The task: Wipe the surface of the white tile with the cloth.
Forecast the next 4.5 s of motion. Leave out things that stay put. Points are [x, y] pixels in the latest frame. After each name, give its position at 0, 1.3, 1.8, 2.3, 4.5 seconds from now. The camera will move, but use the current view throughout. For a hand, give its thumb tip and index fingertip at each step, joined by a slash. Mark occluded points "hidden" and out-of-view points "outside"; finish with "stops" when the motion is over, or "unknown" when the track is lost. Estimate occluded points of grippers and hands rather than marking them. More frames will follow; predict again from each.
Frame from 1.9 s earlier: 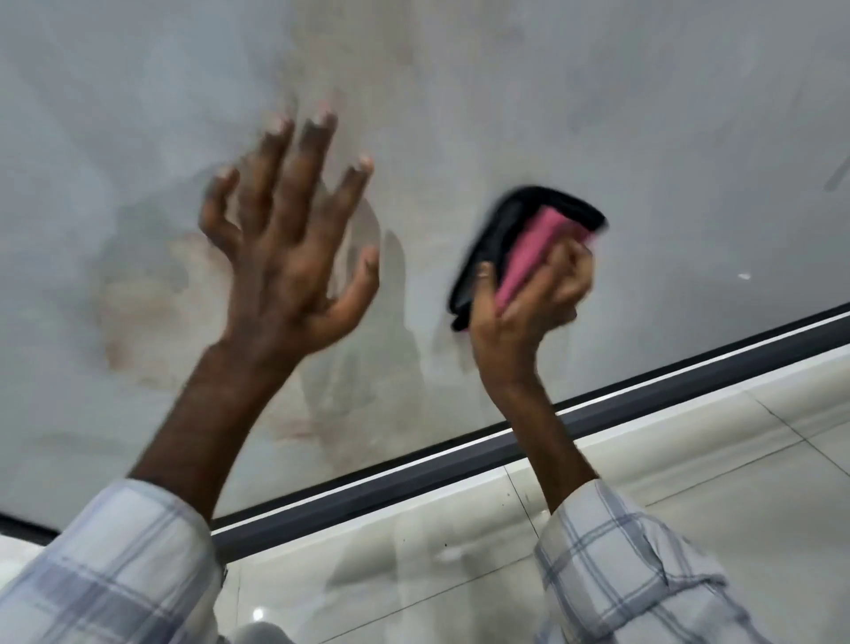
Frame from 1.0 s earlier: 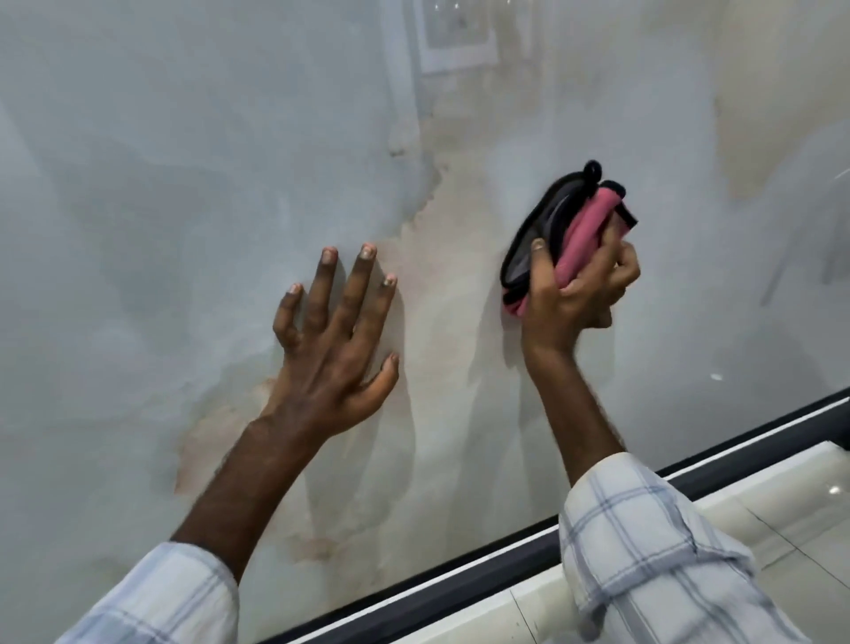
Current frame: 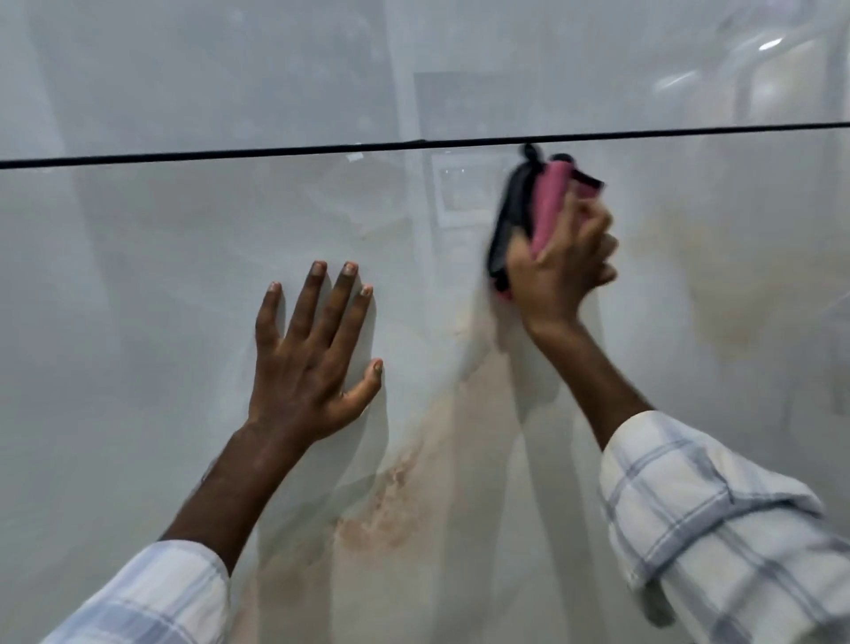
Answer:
pink cloth with black trim: [543, 212] [315, 240] [374, 353] [372, 474] [464, 600]
left hand: [368, 349]/[353, 278] [314, 357]/[287, 291] [315, 404]/[292, 334] [307, 524]/[288, 458] [322, 602]/[294, 534]
right hand: [496, 241]/[545, 188] [331, 279]/[322, 200] [392, 384]/[391, 316] [387, 505]/[376, 444] [434, 608]/[488, 602]

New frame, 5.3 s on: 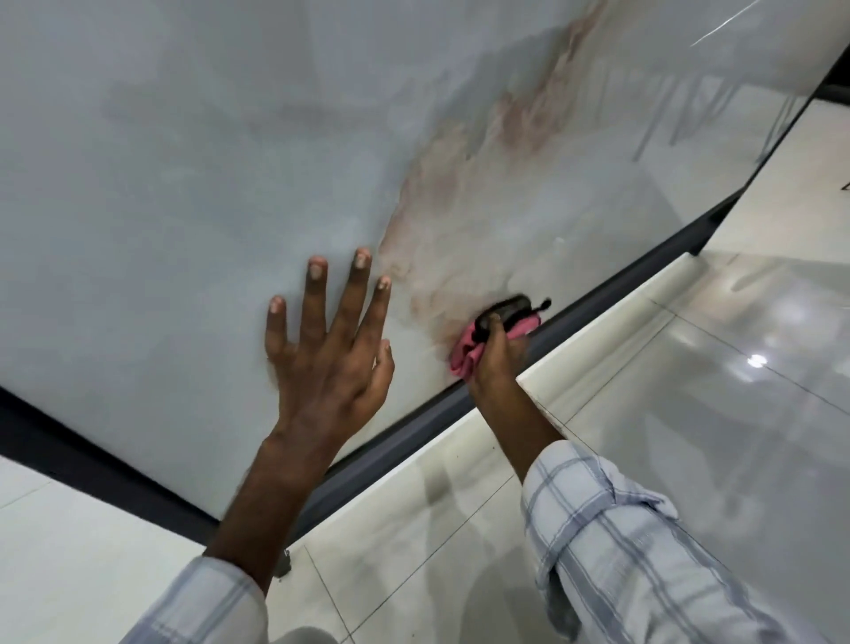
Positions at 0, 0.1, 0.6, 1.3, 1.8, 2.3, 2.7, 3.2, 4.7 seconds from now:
pink cloth with black trim: [497, 332] [502, 281] [468, 362] [450, 372] [436, 332] [428, 366] [451, 208] [546, 109] outside
left hand: [371, 328]/[372, 269] [373, 330]/[370, 268] [340, 361]/[326, 296] [300, 354]/[277, 289] [297, 354]/[273, 291] [306, 343]/[285, 267] [248, 213]/[180, 89] [200, 32]/outside unknown
right hand: [487, 303]/[490, 321] [481, 261]/[511, 268] [471, 337]/[469, 357] [443, 349]/[458, 371] [406, 339]/[458, 322] [411, 348]/[448, 353] [431, 231]/[483, 201] [527, 108]/[560, 128] outside

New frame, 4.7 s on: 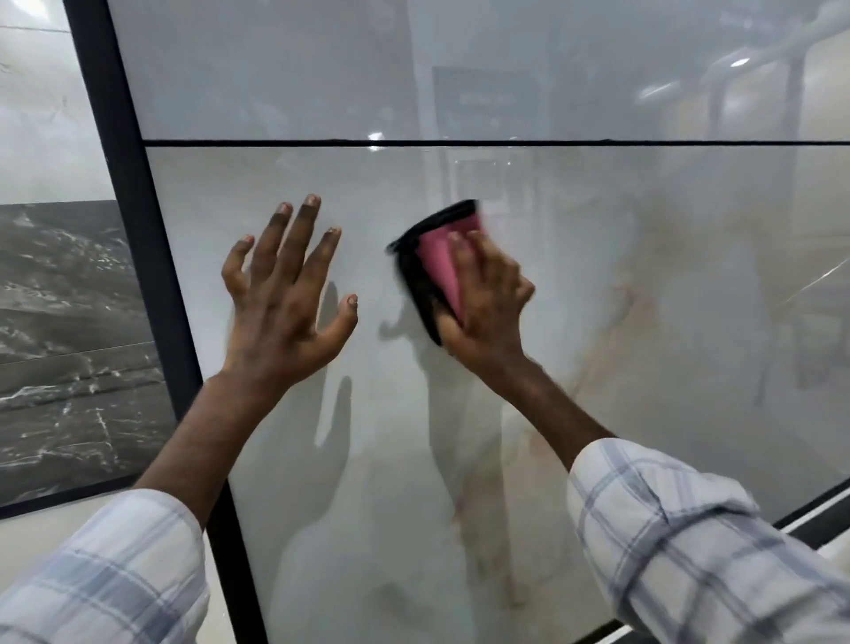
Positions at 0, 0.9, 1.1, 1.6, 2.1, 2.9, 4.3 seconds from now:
pink cloth with black trim: [442, 264] [527, 177] [580, 185] [367, 172] [259, 211] [395, 217] [413, 319]
left hand: [340, 289]/[322, 226] [343, 303]/[320, 234] [343, 307]/[323, 232] [210, 306]/[154, 244] [201, 338]/[155, 275] [201, 388]/[174, 333] [211, 457]/[191, 402]
right hand: [445, 308]/[458, 248] [513, 205]/[544, 151] [556, 202]/[599, 177] [385, 210]/[389, 131] [287, 251]/[263, 173] [376, 248]/[411, 184] [399, 347]/[421, 291]

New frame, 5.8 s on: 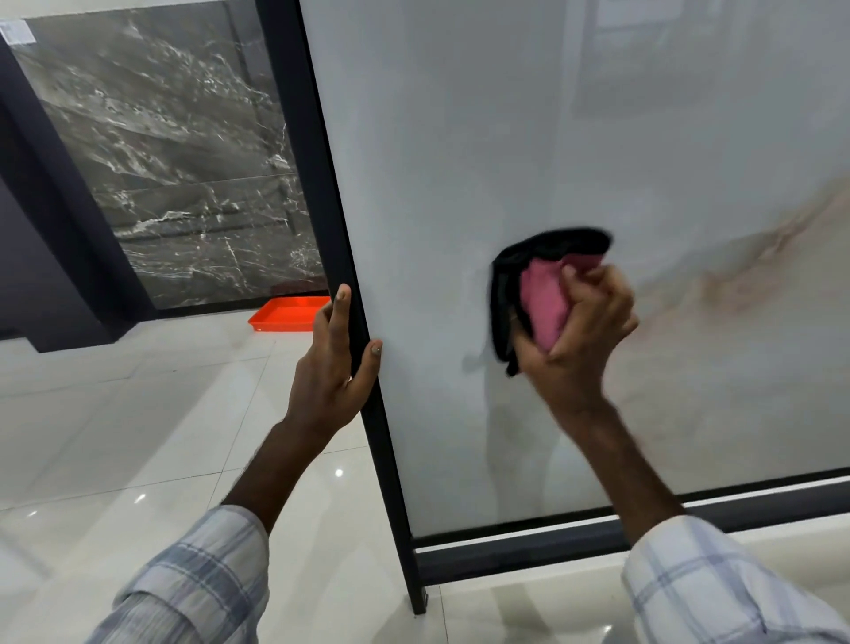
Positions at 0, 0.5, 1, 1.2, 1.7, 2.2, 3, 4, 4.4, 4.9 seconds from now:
pink cloth with black trim: [546, 291] [632, 312] [459, 440] [634, 407] [530, 438] [592, 444] [489, 416] [479, 516] [445, 514] [588, 522]
left hand: [376, 342]/[342, 279] [386, 364]/[356, 319] [394, 400]/[372, 358] [394, 410]/[373, 370] [395, 436]/[376, 399] [397, 436]/[377, 399] [396, 437]/[376, 402] [393, 440]/[376, 407] [393, 448]/[375, 407] [366, 515]/[373, 479]
right hand: [498, 336]/[545, 290] [599, 319]/[659, 299] [481, 451]/[497, 414] [604, 406]/[646, 407] [514, 458]/[545, 420] [563, 435]/[598, 446] [468, 442]/[511, 417] [462, 498]/[498, 528] [465, 506]/[446, 505] [616, 512]/[580, 504]

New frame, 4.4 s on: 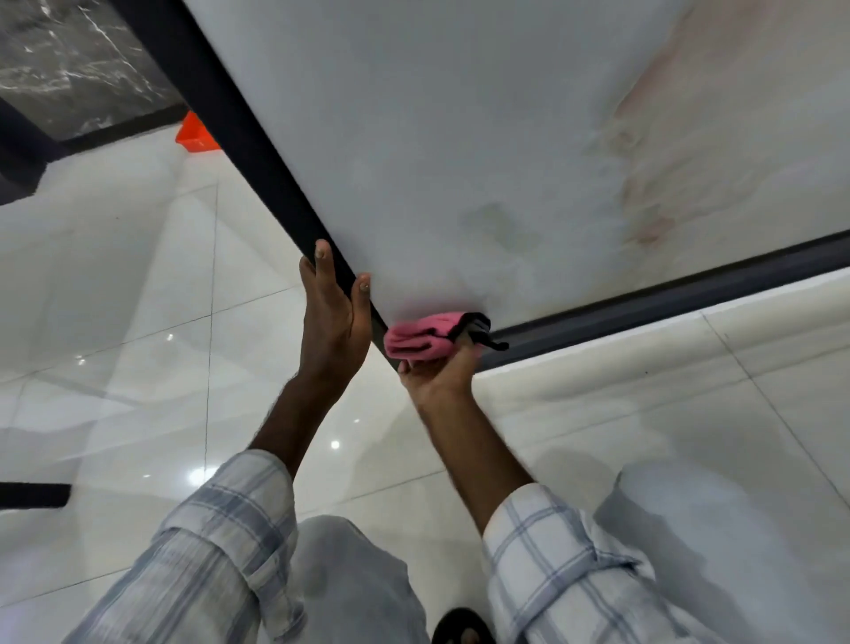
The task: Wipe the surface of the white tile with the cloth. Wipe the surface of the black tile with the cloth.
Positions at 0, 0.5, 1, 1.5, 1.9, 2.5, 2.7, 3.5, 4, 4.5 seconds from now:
pink cloth with black trim: [436, 336] [611, 345] hidden hidden hidden hidden hidden hidden hidden hidden
left hand: [360, 280]/[320, 233] [330, 371]/[334, 326] unknown
right hand: [456, 325]/[435, 326] [649, 327]/[602, 326] unknown

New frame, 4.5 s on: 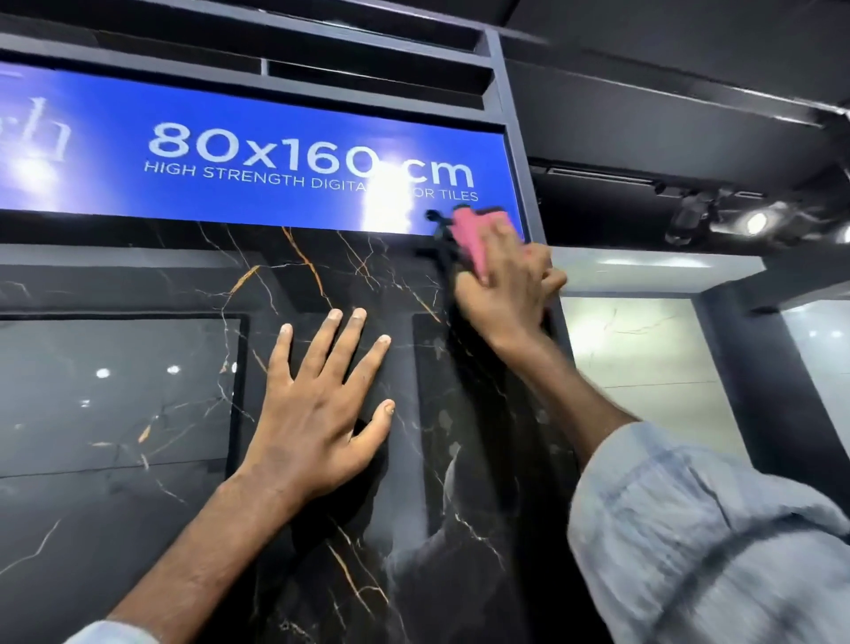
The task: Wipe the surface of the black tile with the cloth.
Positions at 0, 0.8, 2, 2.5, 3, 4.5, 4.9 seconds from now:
pink cloth with black trim: [475, 246] [506, 257] [524, 391] [542, 419] [534, 529] outside outside
left hand: [383, 401]/[372, 338] [382, 403]/[371, 339] [372, 538]/[362, 455] [371, 567]/[364, 480] outside/[356, 612] outside outside
right hand: [465, 279]/[472, 228] [508, 291]/[519, 240] [527, 427]/[534, 359] [532, 476]/[546, 403] [529, 587]/[547, 498] outside outside

